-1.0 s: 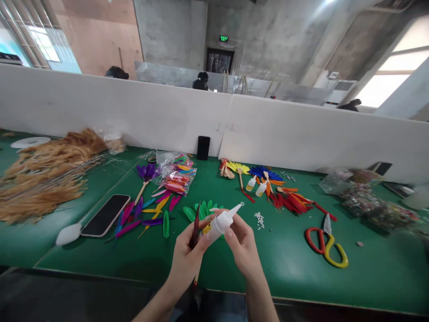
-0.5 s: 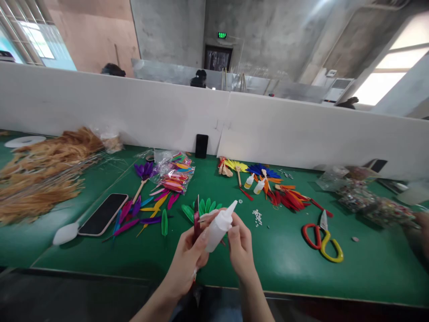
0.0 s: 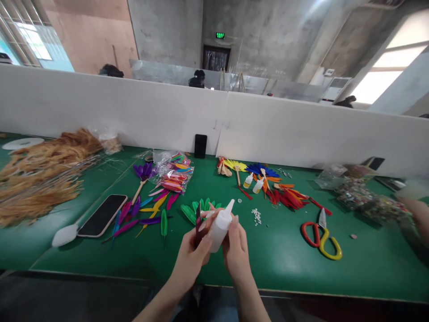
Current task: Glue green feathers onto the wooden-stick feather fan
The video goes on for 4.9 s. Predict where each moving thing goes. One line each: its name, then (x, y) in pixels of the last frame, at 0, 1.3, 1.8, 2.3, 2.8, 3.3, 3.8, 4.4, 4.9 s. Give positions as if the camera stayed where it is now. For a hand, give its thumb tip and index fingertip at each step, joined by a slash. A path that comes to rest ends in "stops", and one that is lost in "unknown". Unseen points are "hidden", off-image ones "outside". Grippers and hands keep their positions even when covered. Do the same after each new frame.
white glue bottle with yellow label: (220, 228) (242, 237) (245, 241) (217, 252) (247, 252) (248, 234) (276, 252) (262, 275) (313, 291)
dark red craft knife: (198, 224) (226, 232) (231, 238) (166, 197) (201, 215) (211, 239) (243, 255) (197, 245) (145, 238)
left hand: (213, 230)/(215, 226) (205, 237)/(219, 229) (207, 239)/(218, 236) (170, 209)/(175, 203) (193, 225)/(199, 214) (205, 242)/(211, 234) (225, 255)/(229, 248) (194, 248)/(196, 239) (148, 240)/(147, 231)
right hand: (230, 221)/(215, 212) (241, 239)/(231, 222) (250, 247)/(236, 230) (226, 251)/(215, 242) (247, 238)/(235, 234) (229, 231)/(240, 224) (257, 240)/(272, 239) (257, 260)/(250, 258) (293, 270)/(295, 270)

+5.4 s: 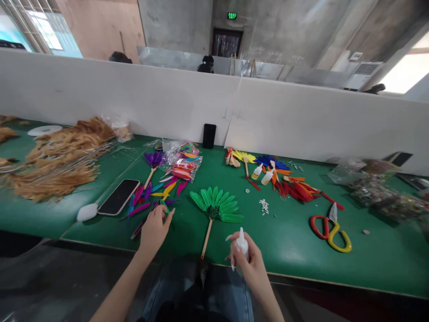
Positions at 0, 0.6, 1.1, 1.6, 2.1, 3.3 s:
white glue bottle with yellow label: (242, 247) (235, 243) (228, 232) (229, 234) (229, 240) (223, 240)
single green feather: (165, 207) (175, 208) (187, 209) stops
left hand: (170, 212)/(165, 211) (176, 216)/(175, 204) (197, 215)/(196, 209) (216, 220)/(219, 221) (213, 219)/(217, 213) (218, 213)/(219, 210)
right hand: (232, 243)/(229, 241) (229, 239)/(225, 233) (221, 233)/(226, 215) (220, 237)/(230, 207) (220, 248)/(223, 218) (225, 233)/(220, 248)

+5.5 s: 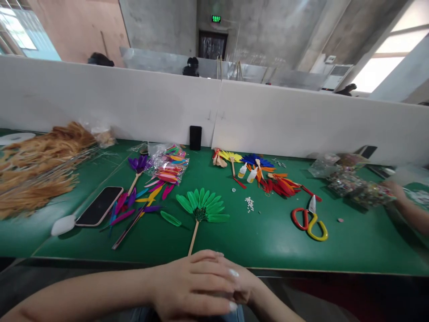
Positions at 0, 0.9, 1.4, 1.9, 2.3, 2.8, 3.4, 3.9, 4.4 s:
white glue bottle with yellow label: hidden (205, 273) (205, 271) (216, 236) (217, 242) (221, 261) (215, 236) (209, 222) (213, 230)
left hand: outside/(242, 311) (199, 262)/(220, 240) (202, 244)/(223, 230) (199, 217)/(202, 214) (202, 227)/(191, 239) (203, 270)/(194, 275) (192, 213)/(185, 228) (188, 205)/(185, 221) (194, 213)/(188, 228)
right hand: (198, 280)/(186, 277) (190, 295)/(185, 283) (194, 281)/(188, 267) (204, 239)/(203, 230) (209, 247)/(206, 231) (210, 258)/(208, 234) (207, 242)/(209, 217) (210, 230)/(209, 220) (206, 235)/(208, 230)

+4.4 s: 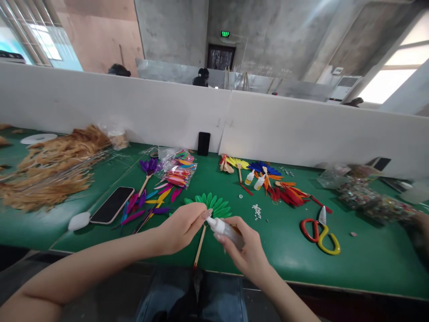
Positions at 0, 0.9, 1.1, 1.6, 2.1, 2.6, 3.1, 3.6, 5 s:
white glue bottle with yellow label: (225, 231) (230, 226) (228, 226) (227, 229) (231, 229) (231, 232) (231, 230) (223, 244) (226, 225)
left hand: (208, 213)/(202, 227) (205, 206)/(202, 221) (206, 206)/(205, 220) (209, 211)/(206, 224) (212, 204)/(200, 221) (216, 215)/(210, 226) (220, 219)/(213, 228) (214, 205)/(197, 223) (204, 213)/(208, 218)
right hand: (218, 235)/(220, 231) (221, 238)/(226, 213) (223, 226)/(224, 240) (233, 220)/(226, 235) (240, 217)/(234, 240) (231, 213)/(224, 239) (236, 212)/(230, 235) (232, 230)/(227, 249) (233, 212)/(220, 226)

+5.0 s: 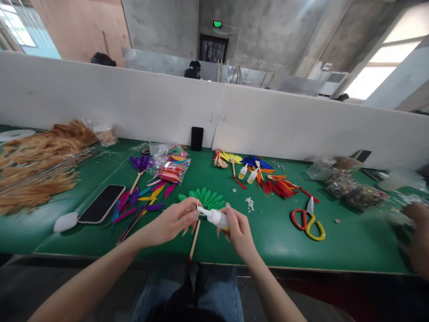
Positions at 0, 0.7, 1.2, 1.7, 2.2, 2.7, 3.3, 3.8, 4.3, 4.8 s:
white glue bottle with yellow label: (219, 219) (218, 227) (212, 223) (219, 216) (217, 217) (228, 215) (213, 215) (214, 231) stops
left hand: (196, 208)/(200, 213) (199, 220)/(206, 217) (211, 208)/(214, 216) (210, 240)/(215, 243) (210, 241)/(218, 245) (202, 203)/(197, 214) (203, 221)/(204, 230) (209, 220)/(205, 227) (220, 234)/(217, 235) (209, 199)/(204, 205)
right hand: (225, 206)/(213, 221) (225, 209)/(212, 229) (219, 216)/(215, 230) (234, 212)/(218, 220) (229, 217)/(218, 214) (247, 211)/(216, 219) (210, 218)/(206, 209) (202, 236)/(200, 230) (200, 243)/(207, 246) (205, 236)/(202, 233)

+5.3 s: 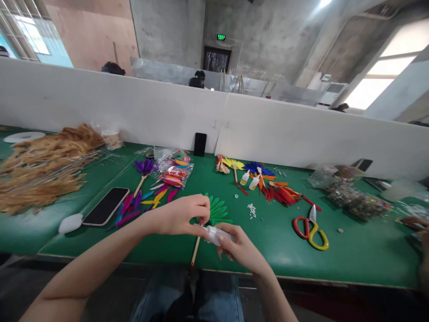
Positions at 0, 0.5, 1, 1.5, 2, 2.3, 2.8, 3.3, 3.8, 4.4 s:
white glue bottle with yellow label: (219, 236) (212, 249) (213, 241) (216, 234) (216, 229) (217, 230) (216, 219) (217, 218) (226, 235) (204, 240)
left hand: (210, 235)/(202, 231) (220, 244)/(208, 238) (234, 233)/(217, 226) (232, 220)/(216, 217) (232, 218)/(217, 218) (227, 220)/(212, 222) (219, 208)/(208, 217) (214, 194)/(222, 205) (217, 214)/(204, 223) (211, 199)/(216, 218)
right hand: (216, 235)/(208, 235) (222, 244)/(206, 244) (216, 225)/(209, 244) (218, 232)/(207, 239) (206, 229)/(210, 242) (207, 232)/(209, 241) (208, 220)/(211, 224) (208, 218)/(214, 229) (220, 224)/(221, 246) (197, 247)/(205, 239)

